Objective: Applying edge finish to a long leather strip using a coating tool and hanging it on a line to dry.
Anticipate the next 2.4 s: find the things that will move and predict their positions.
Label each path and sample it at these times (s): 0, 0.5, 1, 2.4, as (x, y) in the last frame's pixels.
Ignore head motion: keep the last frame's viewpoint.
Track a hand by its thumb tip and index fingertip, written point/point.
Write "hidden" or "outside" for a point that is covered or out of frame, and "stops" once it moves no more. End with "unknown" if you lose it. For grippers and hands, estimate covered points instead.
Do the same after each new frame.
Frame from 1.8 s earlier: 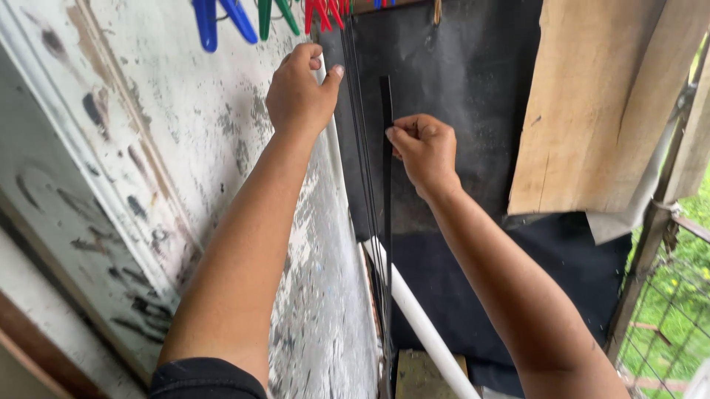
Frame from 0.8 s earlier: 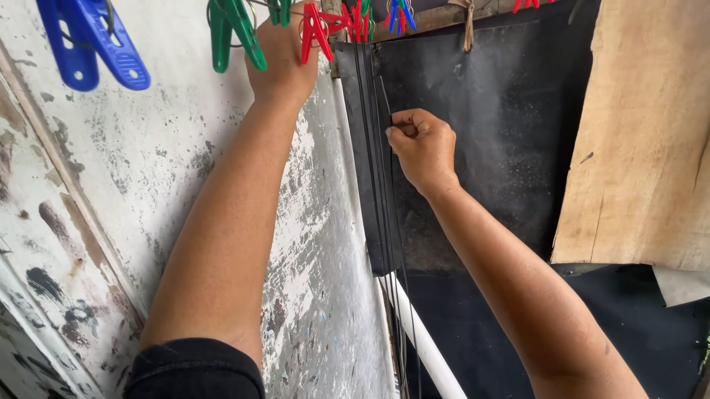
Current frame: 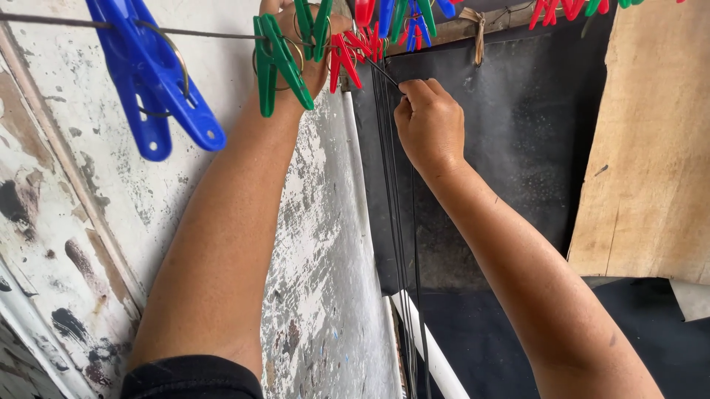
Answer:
long black leather strip: (415, 227) (421, 230) (395, 234) (388, 232)
left hand: (350, 35)/(348, 17) (349, 29)/(352, 31) (348, 38)/(349, 21) (328, 70)/(326, 37)
right hand: (413, 101)/(402, 89) (404, 100)/(395, 92) (377, 134)/(373, 110) (363, 136)/(362, 109)

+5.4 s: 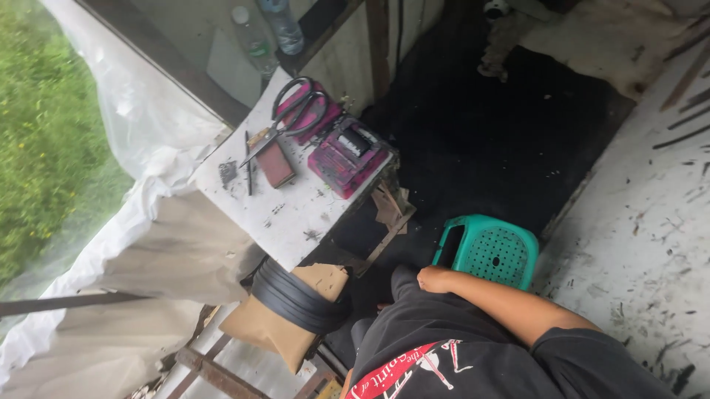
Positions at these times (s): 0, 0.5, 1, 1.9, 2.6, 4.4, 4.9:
long black leather strip: hidden hidden hidden hidden hidden (358, 279) (384, 282)
right hand: (422, 286)/(426, 292) (439, 289)/(449, 293) (450, 203)/(452, 209) (437, 186)/(431, 184) (433, 194)/(426, 196) (430, 205)/(428, 209) unknown

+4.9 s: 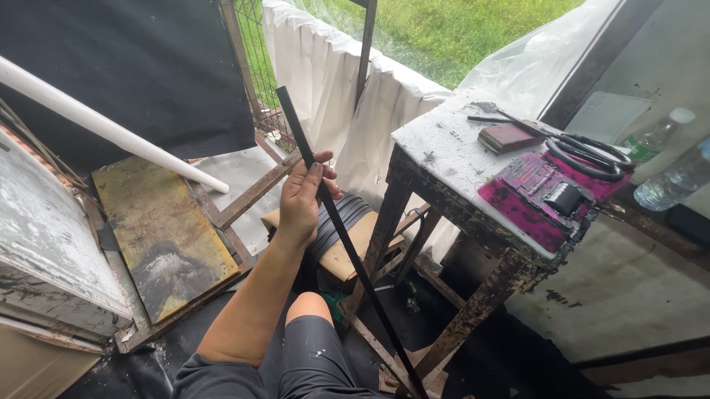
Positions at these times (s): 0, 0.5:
long black leather strip: (355, 260) (370, 326)
left hand: (315, 163)/(326, 155) (321, 250)/(317, 247)

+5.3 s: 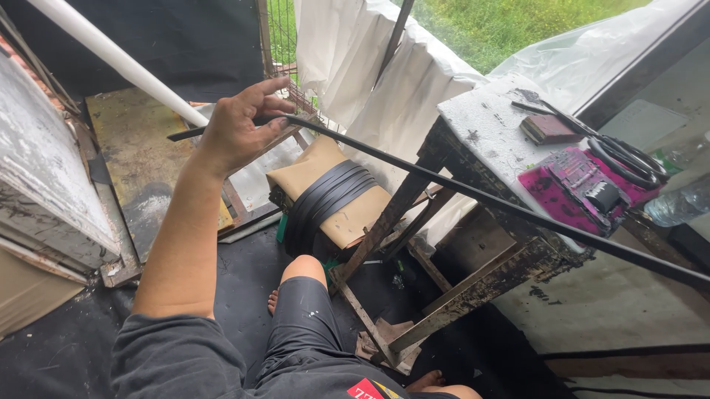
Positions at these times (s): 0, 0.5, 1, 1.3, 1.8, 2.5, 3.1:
long black leather strip: (488, 199) (513, 319) (483, 350) (568, 300) (450, 268) (396, 231) (381, 260)
left hand: (287, 124)/(290, 91) (260, 239)/(266, 237) (399, 267)/(415, 252) (542, 295)/(579, 270) (503, 243)/(514, 241) (439, 171)/(448, 162) (402, 211)/(402, 188)

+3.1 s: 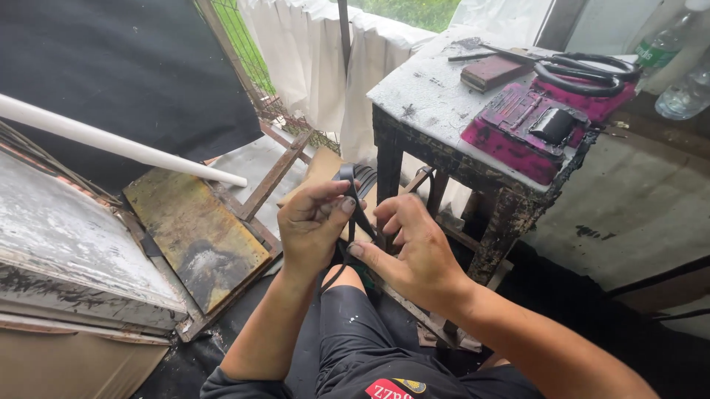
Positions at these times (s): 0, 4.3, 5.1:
long black leather strip: (347, 253) (420, 247) (405, 196)
left hand: (353, 202)/(346, 181) (386, 154)/(383, 129) (393, 178)/(386, 144)
right hand: (359, 243)/(372, 219) outside (608, 82)/(594, 74)

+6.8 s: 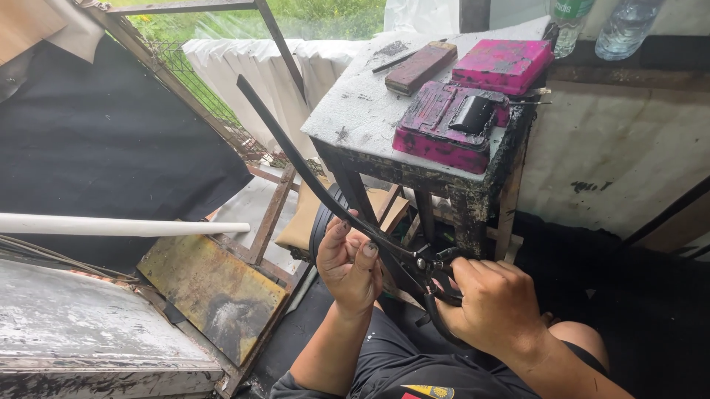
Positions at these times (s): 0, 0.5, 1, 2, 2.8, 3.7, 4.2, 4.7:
long black leather strip: (372, 233) (373, 231) (374, 231) (375, 227) (389, 252) (380, 249) (351, 259) (319, 261)
large black scissors: (427, 269) (430, 265) (430, 263) (427, 258) (490, 236) (467, 65) stops
left hand: (372, 246)/(344, 227) (381, 252)/(354, 230) (387, 255)/(359, 234) (397, 260)/(376, 239) (394, 269)/(375, 247) (383, 265)/(366, 244) (303, 224)/(274, 198) (171, 199)/(138, 192)
right hand: (444, 280)/(467, 295) (441, 274)/(468, 289) (444, 270)/(470, 288) (439, 264)/(467, 285) (469, 235)/(510, 244) (498, 37)/(502, 33) (426, 336)/(427, 346) (585, 378)/(555, 352)

